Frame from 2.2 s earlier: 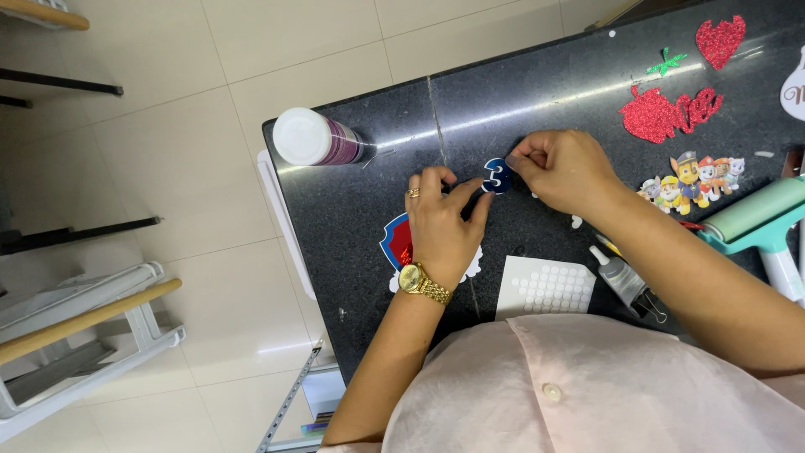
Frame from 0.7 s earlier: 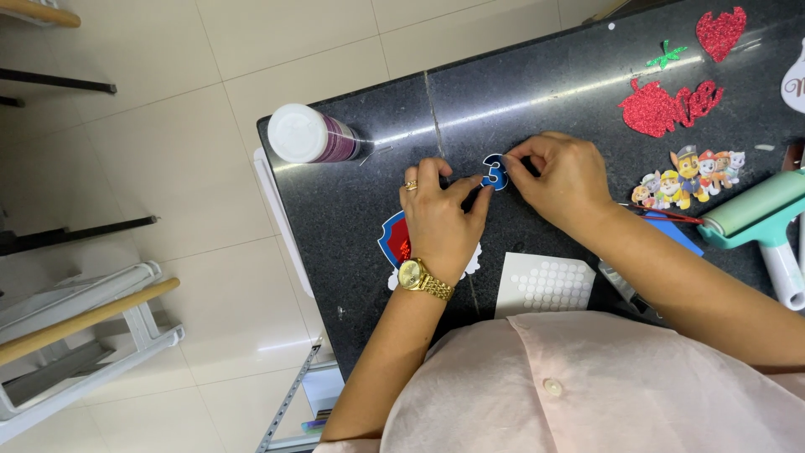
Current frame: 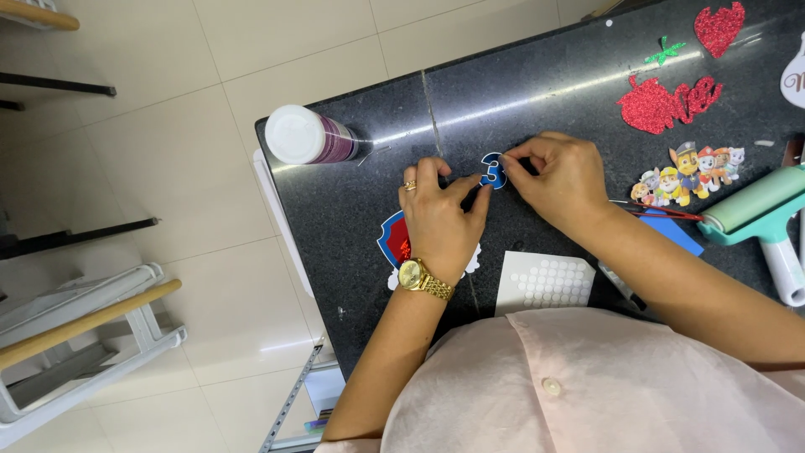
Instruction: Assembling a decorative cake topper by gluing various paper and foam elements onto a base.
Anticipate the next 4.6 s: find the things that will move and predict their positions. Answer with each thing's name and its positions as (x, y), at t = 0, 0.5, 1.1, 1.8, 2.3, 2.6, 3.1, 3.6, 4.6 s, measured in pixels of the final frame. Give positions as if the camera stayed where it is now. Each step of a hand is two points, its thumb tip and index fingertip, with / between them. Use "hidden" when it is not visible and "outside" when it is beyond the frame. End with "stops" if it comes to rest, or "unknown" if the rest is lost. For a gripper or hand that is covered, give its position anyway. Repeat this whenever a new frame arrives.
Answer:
blue and white number 3 cutout: (494, 171) (494, 171) (493, 171) (496, 162) (494, 169) (488, 110) (470, 153) (476, 170) (476, 170)
white sheet of foam dots: (545, 283) (545, 283) (545, 283) (545, 283) (545, 283) (545, 283) (545, 283) (539, 291) (509, 321)
left hand: (483, 187)/(476, 180) (484, 187)/(476, 181) (483, 187)/(475, 180) (524, 237)/(496, 184) (499, 202)/(458, 146) (482, 206)/(459, 170) (477, 222)/(473, 211) (520, 310)/(516, 260) (505, 276)/(501, 253)
right hand: (509, 156)/(510, 153) (509, 157)/(508, 152) (510, 157)/(508, 152) (507, 175)/(501, 152) (507, 191)/(486, 140) (492, 140)/(468, 43) (482, 165)/(484, 162) (608, 252)/(599, 245) (535, 297)/(529, 300)

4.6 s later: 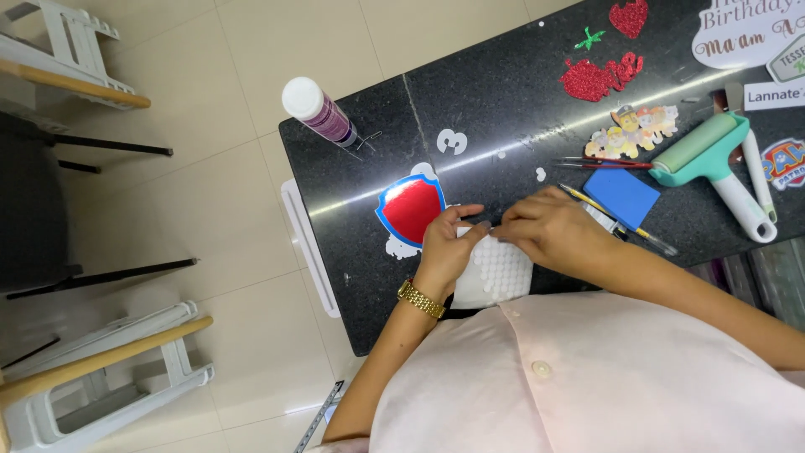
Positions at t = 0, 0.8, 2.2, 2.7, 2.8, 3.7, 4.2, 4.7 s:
white sheet of foam dots: (492, 268) (482, 219) (482, 219) (487, 237) (493, 244) (507, 243) stops
left hand: (482, 224)/(479, 208) (452, 194)/(455, 154) (449, 192)/(453, 146) (456, 200)/(448, 173) (467, 208)/(462, 182) (493, 205)/(495, 198) (499, 206)/(501, 204) (488, 206)/(491, 204)
right hand: (505, 232)/(501, 237) (460, 132)/(463, 132) (484, 145)/(473, 142) (483, 193)/(475, 196) (486, 198)/(476, 202) (507, 205)/(504, 199) (720, 165)/(712, 150) outside

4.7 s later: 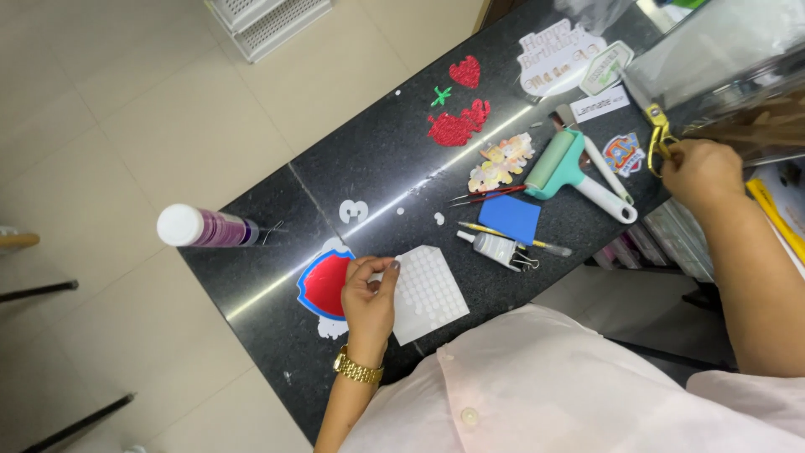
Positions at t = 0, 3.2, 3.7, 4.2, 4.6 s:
red-handled scissors: hidden hidden hidden (621, 224) (443, 289)
gold-handled scissors: (659, 130) (635, 161) stops
small white foam dot: hidden hidden hidden (396, 257) (381, 262)

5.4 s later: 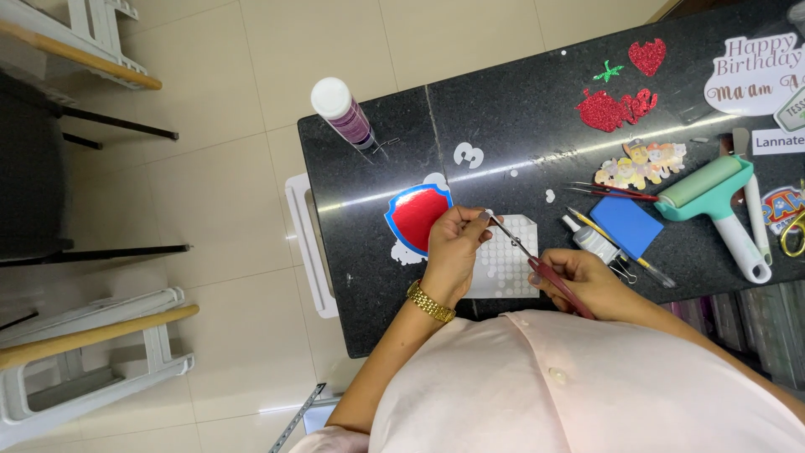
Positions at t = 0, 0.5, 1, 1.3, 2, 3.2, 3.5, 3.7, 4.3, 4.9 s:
red-handled scissors: (535, 262) (536, 261) (559, 185) (530, 97) stops
small white foam dot: (488, 213) (486, 214) (462, 195) (463, 172) hidden hidden hidden hidden hidden hidden
left hand: (487, 219)/(489, 217) (484, 218)/(485, 218) (454, 205)/(444, 192) (453, 203)/(442, 170) (471, 198)/(451, 153) (446, 191)/(446, 146) (448, 191)/(447, 147) (449, 192)/(446, 146) (451, 200)/(460, 164) (453, 198)/(458, 163)
right hand: (530, 284)/(540, 288) (532, 284)/(545, 289) (556, 184)/(581, 202) (537, 116)/(541, 93) (484, 161)/(481, 163) (467, 143)/(462, 140) (460, 147)/(453, 141) (457, 149)/(451, 144) (459, 148)/(458, 152) (462, 156)/(466, 156)

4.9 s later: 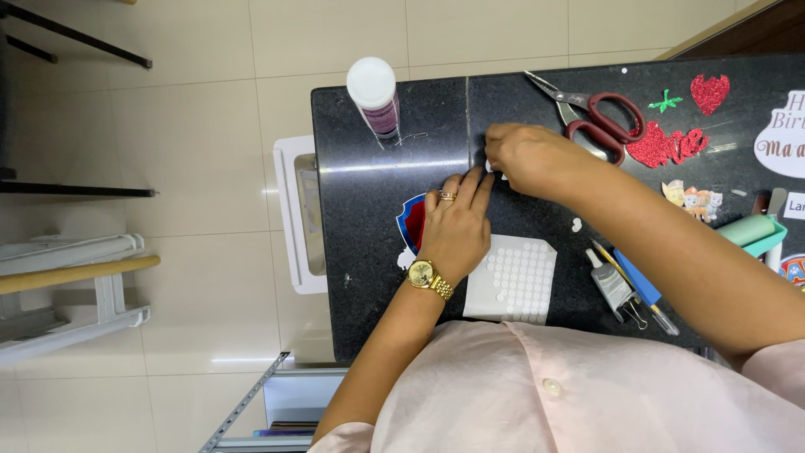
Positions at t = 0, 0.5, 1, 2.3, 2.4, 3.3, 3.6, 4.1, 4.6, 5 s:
small white foam dot: hidden hidden hidden hidden hidden hidden hidden (542, 234) (527, 235) (524, 224)
left hand: (480, 213)/(493, 176) (482, 213)/(492, 176) (481, 211)/(492, 186) (495, 277)/(496, 238) (495, 277)/(497, 241) (506, 252)/(502, 251) (501, 256)/(496, 251) (516, 251)/(518, 245) (522, 240)/(520, 242) (519, 230)/(518, 228)
right hand: (495, 166)/(497, 165) (491, 161)/(498, 159) (541, 199)/(533, 199) (529, 248)/(525, 242) (531, 248)/(524, 241) (528, 262)/(526, 270) (531, 266)/(532, 274) (543, 236)/(545, 229) (530, 236)/(528, 229) (595, 152)/(598, 122)

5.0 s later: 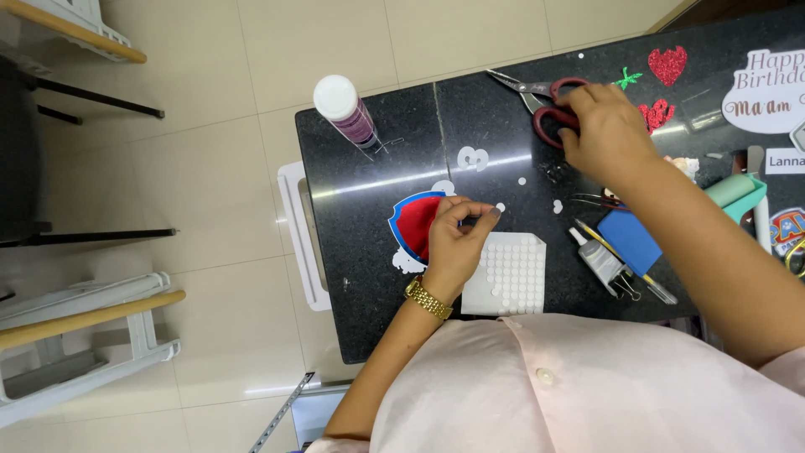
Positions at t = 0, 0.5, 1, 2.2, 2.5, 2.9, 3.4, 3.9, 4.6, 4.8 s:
red-handled scissors: (550, 101) (553, 204) (535, 246) (548, 98) (552, 92) stops
small white foam dot: (501, 208) (481, 194) (482, 196) (488, 188) (490, 196) (497, 192) hidden hidden hidden hidden
left hand: (496, 214)/(495, 212) (479, 199)/(480, 198) (482, 199)/(479, 202) (456, 192)/(466, 188) (457, 191)/(468, 187) (474, 185)/(484, 183) (464, 168)/(459, 151) (465, 165)/(456, 141) (466, 168)/(470, 139) (460, 171)/(470, 140)
right hand: (566, 133)/(562, 104) (557, 228)/(541, 190) (536, 269)/(525, 241) (551, 116)/(556, 85) (508, 177)/(503, 175) (498, 193)/(501, 190) (490, 144)/(492, 143) (485, 152)/(489, 150) (481, 140)/(477, 140) (487, 140)/(484, 140)

